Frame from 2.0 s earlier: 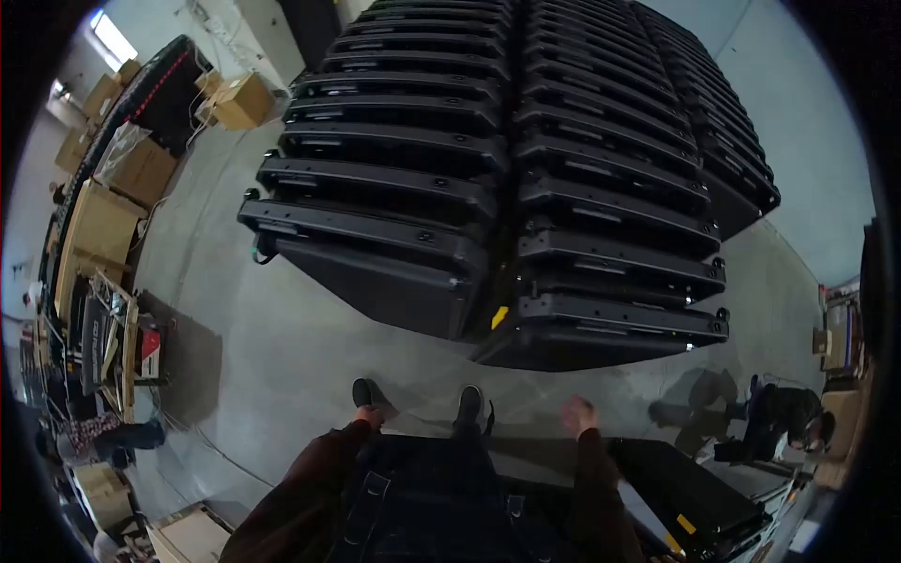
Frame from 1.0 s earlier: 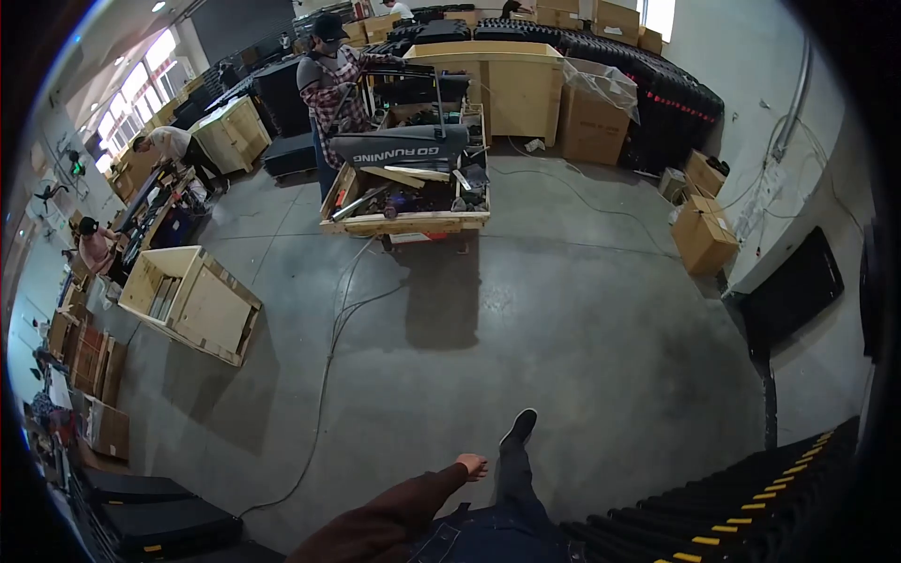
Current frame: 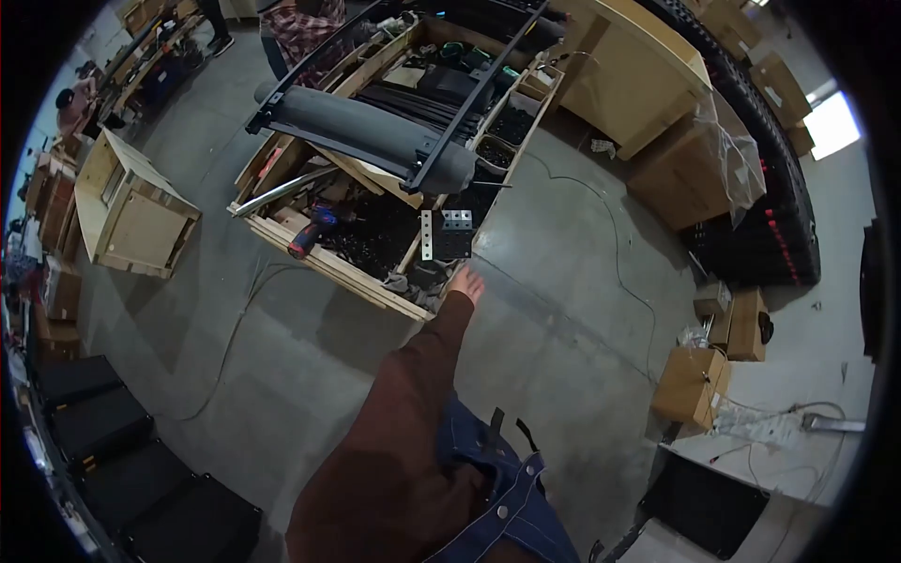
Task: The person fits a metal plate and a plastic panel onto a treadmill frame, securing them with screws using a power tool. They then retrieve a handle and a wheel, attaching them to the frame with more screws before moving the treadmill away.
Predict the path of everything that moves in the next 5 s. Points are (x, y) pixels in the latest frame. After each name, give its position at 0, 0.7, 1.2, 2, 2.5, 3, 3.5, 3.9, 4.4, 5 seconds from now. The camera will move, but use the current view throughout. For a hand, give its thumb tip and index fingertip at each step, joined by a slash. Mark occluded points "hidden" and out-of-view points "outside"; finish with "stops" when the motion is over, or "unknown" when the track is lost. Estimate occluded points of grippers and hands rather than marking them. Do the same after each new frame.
perforated metal plate: (446, 235) (559, 194) (565, 85) (531, 21) (531, 16) (535, 21) (531, 33) (535, 65) (519, 90) (504, 108)
left hand: (465, 264)/(469, 269) (550, 217)/(545, 207) (581, 100)/(563, 98) (537, 34)/(529, 33) (542, 27)/(533, 29) (545, 31)/(537, 34) (545, 40)/(533, 41) (542, 79)/(533, 80) (533, 95)/(524, 98) (524, 110)/(508, 113)
right hand: (537, 497)/(537, 501) (605, 206)/(591, 222) (575, 86)/(569, 93) (535, 21)/(535, 16) outside/(527, 1) (531, 6)/(529, 4) (541, 36)/(536, 34) (523, 51)/(521, 48) (474, 69)/(475, 68) (516, 95)/(507, 93)

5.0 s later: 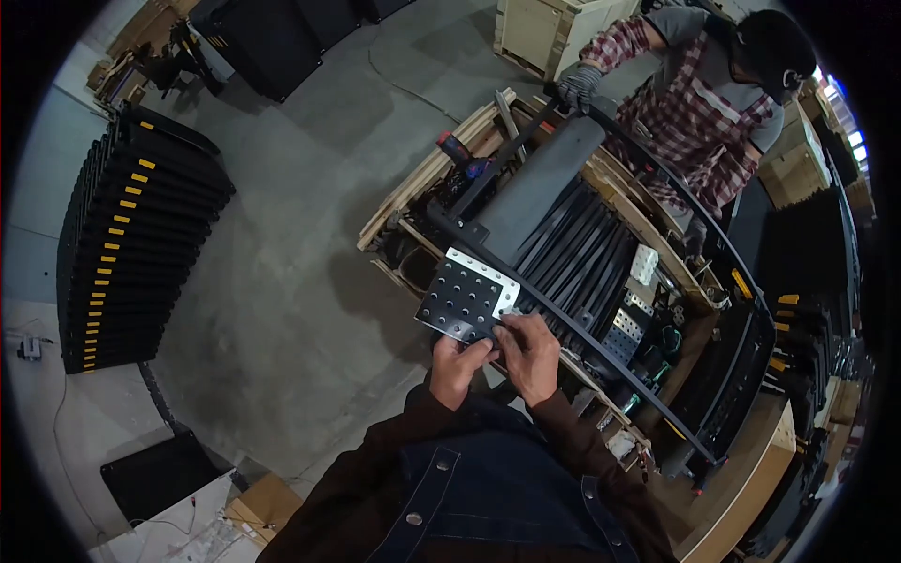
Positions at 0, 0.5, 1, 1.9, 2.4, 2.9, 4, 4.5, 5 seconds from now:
perforated metal plate: (467, 298) (402, 279) (382, 280) (397, 265) (404, 259) stops
long black strip: hidden hidden hidden (581, 294) (601, 299) (530, 428) (579, 492) (712, 456) (712, 352)
left hand: (485, 342)/(487, 323) (409, 307)/(411, 294) (386, 304)/(384, 297) (358, 414)/(365, 416) (380, 411)/(379, 412) (533, 396)/(536, 397) (579, 423)/(580, 421) (691, 360)/(715, 326) (635, 357)/(637, 326)
right hand: (501, 332)/(506, 320) (474, 243)/(479, 242) (476, 225)/(482, 229) (564, 315)/(577, 317) (597, 312)/(599, 313) (530, 489)/(521, 490) (575, 546)/(567, 532) (655, 540)/(657, 523) (704, 369)/(709, 358)

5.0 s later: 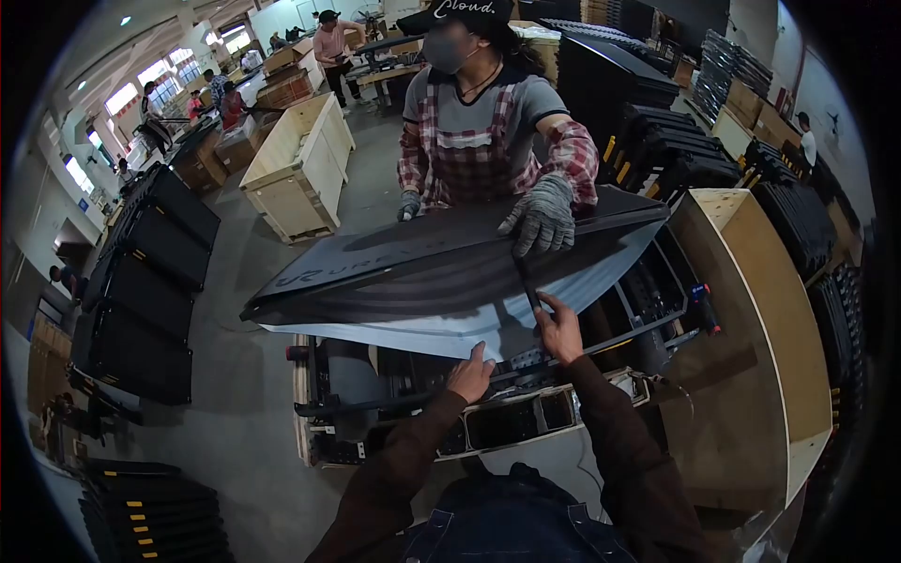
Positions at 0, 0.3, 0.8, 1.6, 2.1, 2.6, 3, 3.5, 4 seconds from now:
black treadmill deck panel with belt: (458, 270) (456, 280) (468, 276) (489, 282) (484, 293) (476, 300) (472, 300) (479, 312) (458, 304)
left hand: (496, 361)/(480, 342) (493, 371)/(482, 348) (382, 272)/(400, 276) (426, 355)/(432, 358) (457, 379)/(456, 404) (448, 361)/(449, 333) (299, 394)/(294, 385) (293, 397)/(289, 393) (453, 513)/(460, 517)
right hand: (539, 310)/(540, 297) (534, 312)/(537, 296) (533, 318)/(532, 307) (640, 292)/(649, 298) (645, 307)/(649, 297) (655, 315)/(649, 297) (651, 313)/(650, 300) (655, 312)/(657, 297) (652, 405)/(650, 402)

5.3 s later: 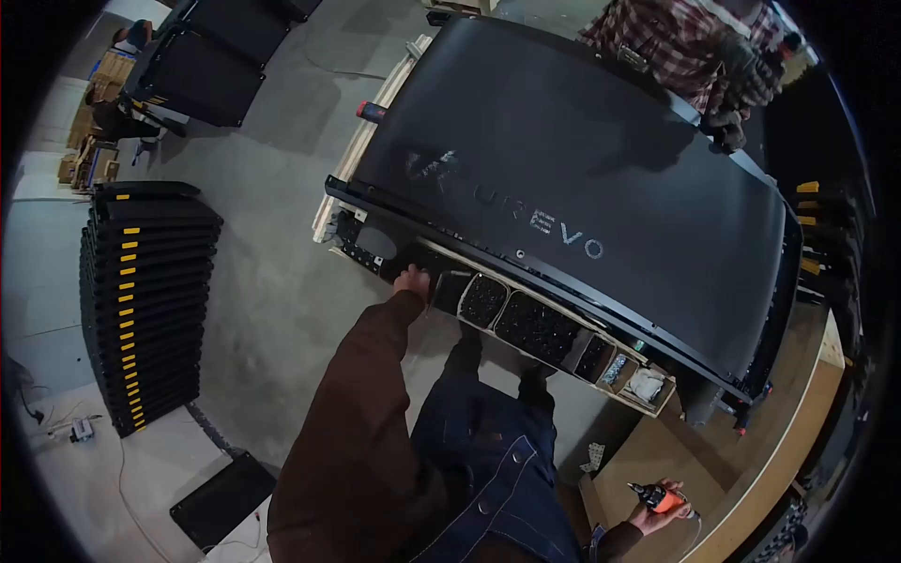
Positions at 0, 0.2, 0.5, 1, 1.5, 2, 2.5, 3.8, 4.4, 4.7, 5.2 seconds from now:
orange pneumatic screwdriver: (659, 498) (646, 487) (664, 477) (711, 445) (721, 433) (740, 407) (731, 375) (709, 360) stops
L-shaped metal socket wrench: (436, 289) (436, 289) (436, 289) (436, 289) (436, 289) (436, 289) (436, 289) (440, 280) (416, 361) (438, 369) (521, 418)
left hand: (424, 288)/(422, 277) (424, 286)/(424, 286) (445, 287)/(441, 291) (587, 403)/(593, 400) (633, 425)/(638, 414) (653, 352)/(660, 354) (632, 314)/(631, 323) (441, 284)/(433, 270) (421, 330)/(424, 332) (439, 333)/(445, 329) (527, 389)/(536, 377)
right hand: (687, 502)/(682, 483) (672, 486)/(672, 468) (687, 394)/(687, 374) (738, 448)/(744, 414) (746, 428)/(748, 408) (746, 394)/(761, 376) (702, 358)/(735, 336) (529, 338)/(529, 330) (480, 313)/(481, 307) (475, 310)/(476, 304) (556, 391)/(554, 379)

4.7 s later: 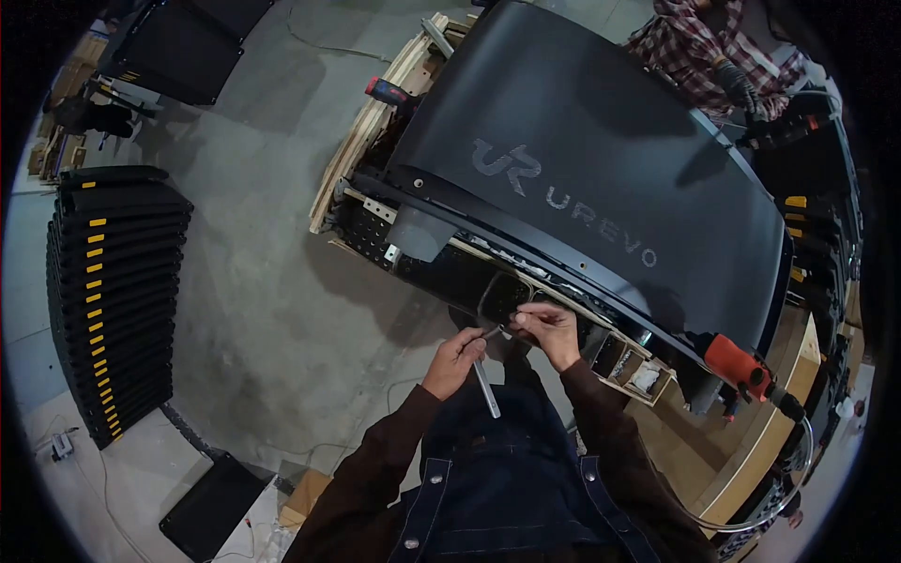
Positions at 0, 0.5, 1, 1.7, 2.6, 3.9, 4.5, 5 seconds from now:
orange pneumatic screwdriver: (738, 366) (738, 366) (738, 366) (741, 368) (749, 355) (733, 363) (740, 401) (688, 451)
L-shaped metal socket wrench: (483, 380) (604, 435) (660, 429) (620, 387) (638, 359) (491, 296) (447, 282) (447, 282)
left hand: (483, 343)/(486, 337) (604, 402)/(608, 389) (659, 420)/(661, 408) (641, 339)/(638, 345) (654, 321)/(651, 314) (527, 307)/(524, 299) (557, 334)/(561, 318) (553, 337)/(561, 331)
right hand: (520, 318)/(518, 310) (626, 401)/(624, 390) (671, 413)/(664, 408) (726, 382)/(758, 335) (732, 360)/(746, 334) (722, 348)/(739, 328) (750, 395)/(757, 383) (700, 447)/(710, 435)

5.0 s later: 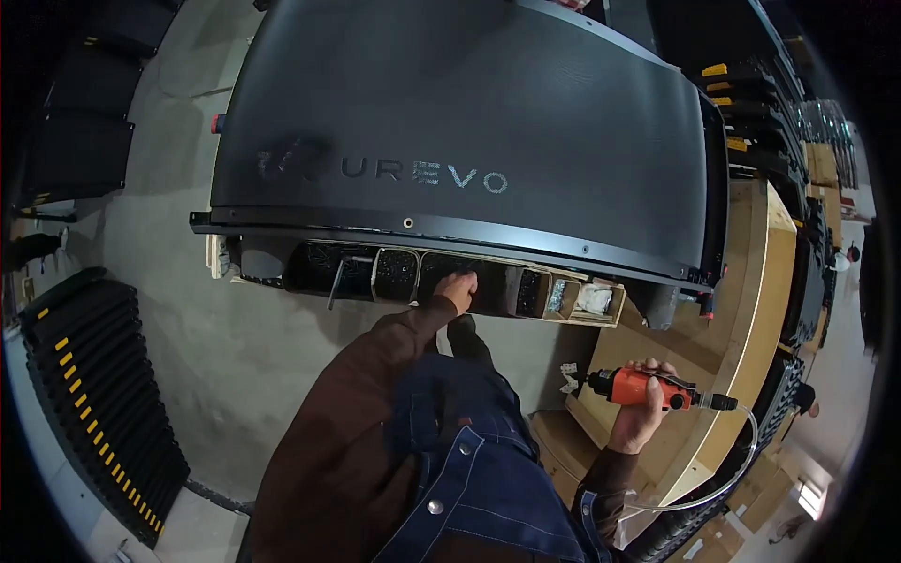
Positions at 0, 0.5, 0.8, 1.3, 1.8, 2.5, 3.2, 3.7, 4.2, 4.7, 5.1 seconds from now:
orange pneumatic screwdriver: (642, 388) (650, 388) (648, 383) (681, 368) (699, 349) (751, 290) (759, 290) (776, 284) (779, 287) (776, 288) (770, 287)
left hand: (466, 294)/(473, 285) (462, 285)/(476, 281) (481, 292)/(494, 291) (575, 335)/(583, 336) (651, 326)/(652, 319) (684, 281)/(694, 297) (695, 291)/(693, 289) (787, 315)/(799, 281) (788, 316)/(797, 285) (788, 314)/(794, 285) (784, 321)/(787, 287)
right hand: (654, 383)/(666, 362) (667, 384)/(673, 362) (663, 380)/(671, 355) (702, 365)/(705, 344) (719, 337)/(714, 330) (740, 281)/(756, 269) (746, 280)/(760, 271) (760, 276)/(765, 264) (768, 281)/(773, 270) (762, 282)/(771, 262) (752, 282)/(762, 262)

